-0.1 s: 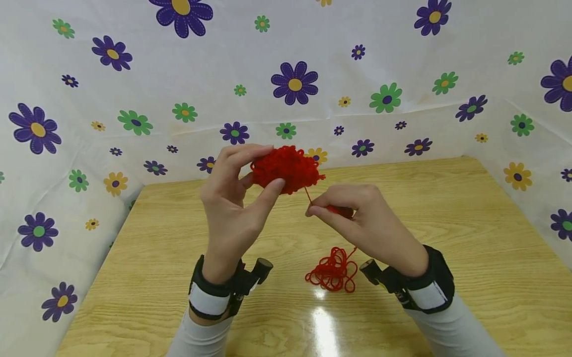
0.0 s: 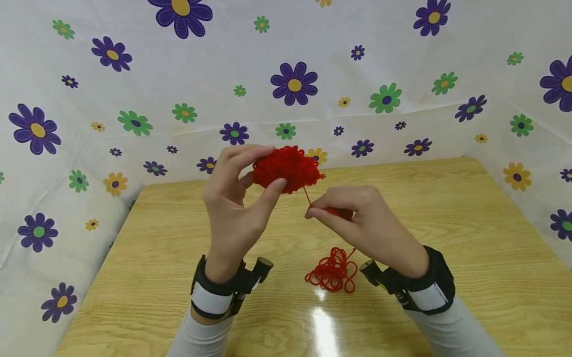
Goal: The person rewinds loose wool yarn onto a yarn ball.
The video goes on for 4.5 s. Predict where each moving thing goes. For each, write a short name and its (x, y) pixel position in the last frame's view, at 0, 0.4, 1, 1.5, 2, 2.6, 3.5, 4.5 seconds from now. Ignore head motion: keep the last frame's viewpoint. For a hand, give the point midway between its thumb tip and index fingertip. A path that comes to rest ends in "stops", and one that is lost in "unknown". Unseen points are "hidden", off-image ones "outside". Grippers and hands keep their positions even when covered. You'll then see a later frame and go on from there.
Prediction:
red yarn ball: (286, 170) (289, 170) (296, 176) (300, 184) (302, 194) (316, 224) (313, 209) (300, 179)
left hand: (269, 167) (276, 168) (288, 173) (297, 179) (299, 191) (309, 217) (294, 201) (283, 177)
right hand: (298, 215) (300, 222) (302, 224) (311, 221) (323, 210) (335, 187) (317, 196) (302, 221)

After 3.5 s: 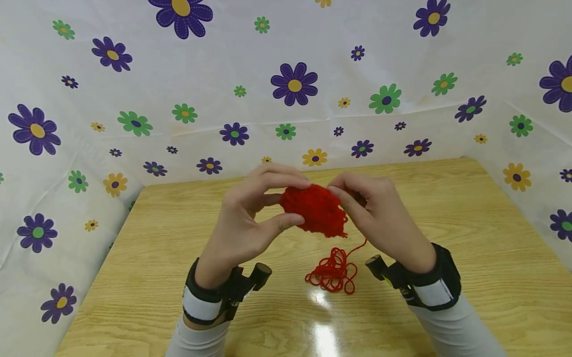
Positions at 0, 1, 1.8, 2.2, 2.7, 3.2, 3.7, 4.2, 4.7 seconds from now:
red yarn ball: (314, 209) (300, 179) (294, 176) (292, 176) (296, 185) (302, 195) (315, 222) (320, 229) (313, 207)
left hand: (294, 201) (283, 177) (287, 174) (287, 176) (291, 183) (295, 190) (308, 213) (305, 222) (293, 207)
right hand: (317, 196) (302, 221) (307, 223) (311, 222) (326, 201) (339, 185) (352, 171) (338, 180) (323, 194)

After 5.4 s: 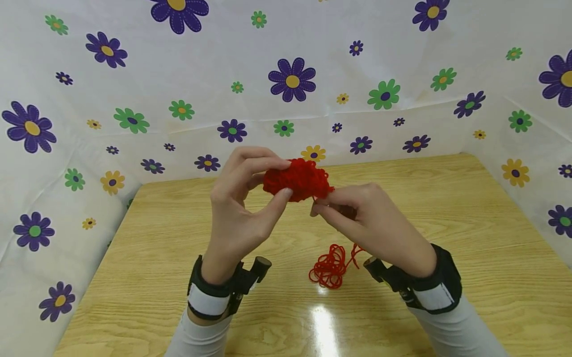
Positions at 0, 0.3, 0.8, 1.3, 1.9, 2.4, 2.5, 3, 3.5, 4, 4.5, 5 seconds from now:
red yarn ball: (297, 180) (292, 175) (287, 172) (285, 173) (303, 197) (314, 217) (316, 219) (320, 214) (308, 188) (292, 178) (294, 184) (298, 196)
left hand: (279, 178) (279, 174) (281, 172) (283, 175) (299, 191) (307, 208) (308, 210) (303, 203) (292, 185) (281, 176) (293, 183) (300, 193)
right hand: (304, 211) (303, 216) (305, 219) (315, 207) (333, 181) (335, 175) (335, 176) (324, 182) (316, 191) (309, 203) stops

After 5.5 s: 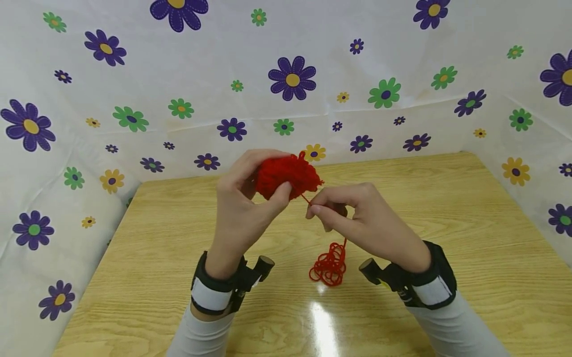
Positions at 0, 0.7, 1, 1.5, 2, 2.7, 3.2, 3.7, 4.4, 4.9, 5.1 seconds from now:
red yarn ball: (287, 178) (305, 219) (307, 218) (306, 212) (292, 181) (296, 187) (303, 203) (306, 209) (309, 215) (296, 191) (288, 186)
left hand: (279, 171) (303, 205) (305, 204) (307, 203) (288, 174) (284, 174) (295, 192) (303, 201) (310, 210) (295, 184) (283, 173)
right hand: (301, 212) (312, 200) (315, 196) (316, 196) (306, 202) (303, 204) (313, 198) (318, 192) (321, 191) (311, 202) (310, 204)

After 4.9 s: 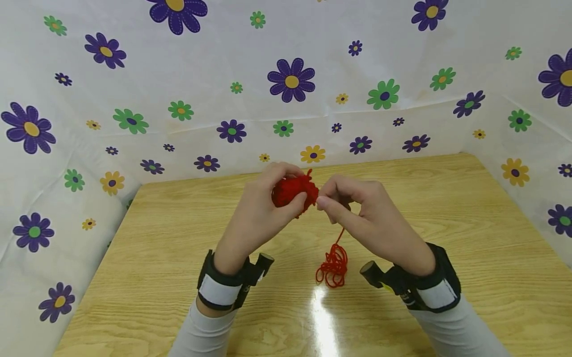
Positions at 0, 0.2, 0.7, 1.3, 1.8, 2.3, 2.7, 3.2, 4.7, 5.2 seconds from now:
red yarn ball: (295, 192) (287, 187) (272, 172) (273, 171) (290, 184) (302, 194) (306, 209) (305, 219) (288, 184) (287, 186)
loose red yarn: (333, 266) (334, 267) (337, 269) (338, 269) (337, 269) (340, 269) (343, 269) (350, 264) (341, 263) (337, 262)
left hand: (294, 186) (282, 174) (256, 161) (254, 159) (268, 170) (282, 172) (295, 194) (308, 207) (282, 171) (273, 171)
right hand: (309, 203) (309, 205) (306, 207) (310, 207) (297, 215) (311, 198) (315, 193) (315, 195) (303, 210) (299, 219)

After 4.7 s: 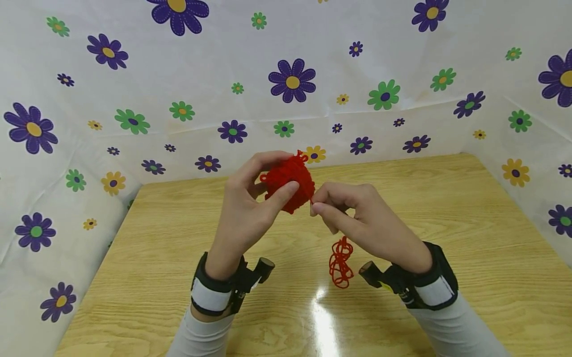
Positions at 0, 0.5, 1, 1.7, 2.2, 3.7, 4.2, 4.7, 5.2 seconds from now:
red yarn ball: (289, 183) (288, 185) (295, 205) (304, 211) (306, 217) (300, 206) (297, 202) (294, 198) (295, 194)
loose red yarn: (341, 263) (338, 261) (341, 255) (347, 243) (351, 229) (334, 257) stops
left hand: (283, 171) (274, 171) (285, 183) (297, 197) (306, 208) (305, 200) (302, 200) (298, 188) (291, 180)
right hand: (304, 210) (300, 218) (303, 216) (313, 201) (320, 195) (322, 187) (317, 193) (305, 205) (301, 212)

